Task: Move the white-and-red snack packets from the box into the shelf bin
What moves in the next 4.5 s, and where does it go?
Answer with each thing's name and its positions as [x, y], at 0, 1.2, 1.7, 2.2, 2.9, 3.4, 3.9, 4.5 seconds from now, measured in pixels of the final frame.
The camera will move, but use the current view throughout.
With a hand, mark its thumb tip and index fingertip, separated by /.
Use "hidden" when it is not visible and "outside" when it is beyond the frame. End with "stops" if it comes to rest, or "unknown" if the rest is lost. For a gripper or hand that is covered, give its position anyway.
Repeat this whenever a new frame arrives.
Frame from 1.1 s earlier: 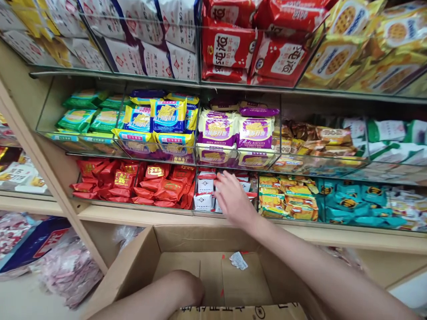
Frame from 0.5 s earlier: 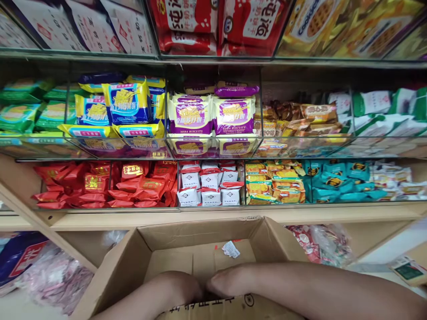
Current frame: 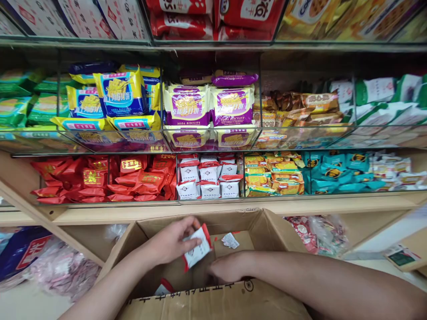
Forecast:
white-and-red snack packet: [197, 247] [198, 216] [215, 170] hidden hidden hidden hidden hidden
white-and-red snack packet: hidden hidden hidden hidden [211, 278] [203, 219] [199, 220] [197, 220]
left hand: [202, 241]/[200, 235] [195, 206]/[190, 199] [204, 268]/[205, 262] unknown
right hand: [214, 294]/[211, 295] [215, 222]/[203, 206] [229, 177]/[217, 163] [207, 161]/[207, 162] [202, 242]/[200, 239] [207, 221]/[208, 212] [207, 214]/[207, 208] [235, 177]/[229, 177]

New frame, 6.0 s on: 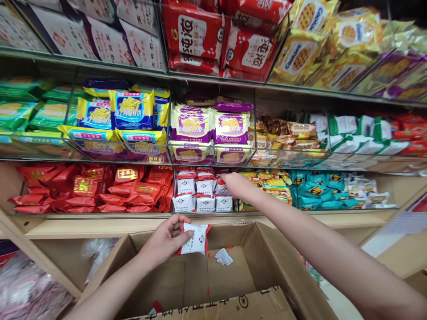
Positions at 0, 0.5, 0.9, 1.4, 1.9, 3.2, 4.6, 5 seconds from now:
white-and-red snack packet: [194, 239] [193, 238] [193, 237] [194, 229] [195, 224] [226, 182] [225, 186] [225, 186]
left hand: [195, 231]/[191, 225] [194, 231]/[190, 224] [194, 231]/[190, 224] [192, 225]/[187, 214] [196, 230]/[193, 214] [199, 237]/[200, 229] outside unknown
right hand: [229, 182]/[222, 184] [227, 191]/[228, 195] [231, 180]/[225, 179] [228, 184]/[220, 182] [202, 224]/[201, 222] [236, 187]/[232, 177] outside unknown

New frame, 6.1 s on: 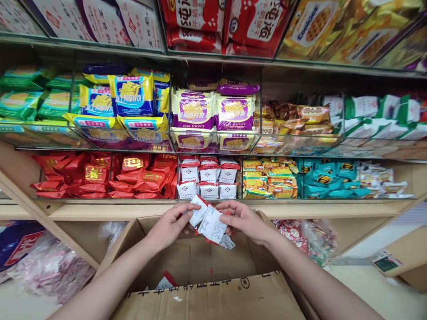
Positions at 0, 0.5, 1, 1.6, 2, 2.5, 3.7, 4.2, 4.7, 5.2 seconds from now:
white-and-red snack packet: [213, 226] [204, 225] [207, 216] [208, 217] [207, 216] [205, 219] [205, 227] [207, 226] [205, 226] [209, 222]
white-and-red snack packet: [198, 212] [202, 210] [194, 197] [198, 203] [198, 202] [197, 202] [203, 204] [204, 206] [201, 210] [198, 214]
left hand: [196, 213]/[201, 208] [193, 205]/[203, 214] [201, 215]/[195, 197] [207, 221]/[199, 209] [207, 219]/[199, 208] [199, 210]/[196, 208] [200, 213]/[203, 211] [200, 213]/[203, 217] [199, 209]/[205, 215] [195, 206]/[205, 216]
right hand: [220, 218]/[218, 213] [223, 227]/[219, 229] [224, 219]/[224, 214] [219, 219]/[223, 207] [213, 235]/[208, 227] [217, 235]/[211, 231] [219, 239]/[213, 237] [220, 239]/[215, 236] [219, 239]/[214, 236] [222, 236]/[216, 230]

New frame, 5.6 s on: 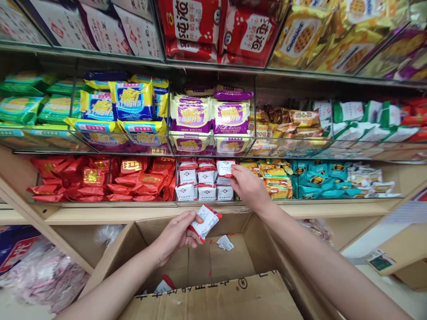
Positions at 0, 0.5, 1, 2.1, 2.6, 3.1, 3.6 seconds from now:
white-and-red snack packet: [205, 222] [209, 225] [204, 217] [199, 212] [200, 218] [221, 170] [228, 165]
left hand: [198, 212]/[201, 223] [206, 225]/[202, 230] [204, 226]/[195, 225] [194, 209]/[197, 199] [197, 212]/[196, 199] [208, 227]/[208, 235] [213, 265]/[213, 259]
right hand: [233, 181]/[229, 173] [236, 168]/[232, 165] [218, 197]/[216, 191] [216, 224]/[206, 219] [213, 224]/[205, 219] [231, 179]/[225, 172] [236, 168]/[234, 166]

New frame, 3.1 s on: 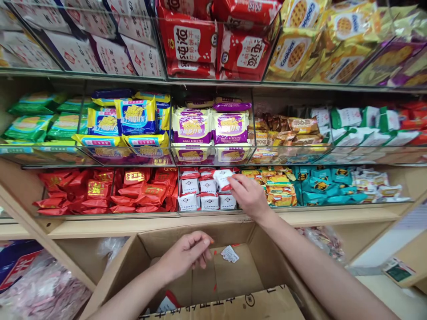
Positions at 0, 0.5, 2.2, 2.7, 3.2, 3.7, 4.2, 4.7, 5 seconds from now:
white-and-red snack packet: hidden hidden hidden [257, 287] [215, 246] [213, 234] [212, 223] [215, 217] [210, 222]
white-and-red snack packet: [168, 303] [168, 303] hidden [186, 294] [199, 273] [197, 261] [199, 253] [200, 267] [200, 264]
left hand: [212, 239]/[212, 247] [219, 280]/[218, 272] unknown
right hand: [234, 188]/[228, 181] [238, 176]/[236, 174] [218, 304]/[214, 307] [233, 294]/[230, 291] [219, 240]/[217, 232] [221, 219]/[225, 224] [222, 216]/[224, 219] [225, 211]/[228, 216] [220, 217]/[225, 222]

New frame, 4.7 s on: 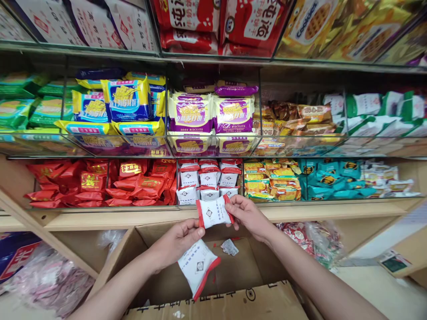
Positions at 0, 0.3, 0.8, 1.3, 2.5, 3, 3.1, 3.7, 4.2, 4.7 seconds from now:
white-and-red snack packet: [214, 212] [210, 216] [208, 214] [208, 172] hidden hidden hidden hidden hidden hidden
white-and-red snack packet: [198, 267] [197, 262] [195, 259] [196, 259] [197, 270] [191, 237] [192, 234] [193, 216] [188, 201] [187, 167]
left hand: [207, 231]/[210, 232] [206, 226]/[212, 225] [204, 225]/[209, 225] [201, 222]/[203, 231] [207, 231]/[207, 242] [191, 209]/[192, 214] [191, 208]/[189, 214] [187, 207]/[180, 213] [177, 205]/[176, 210] [197, 223]/[190, 230]
right hand: [225, 206]/[229, 210] [220, 211]/[225, 216] [220, 230]/[211, 222] [219, 182]/[212, 174] [209, 167]/[207, 168] [197, 216]/[200, 209] [195, 231]/[196, 217] [206, 212]/[204, 202] [199, 219]/[195, 215] [196, 176]/[195, 176]

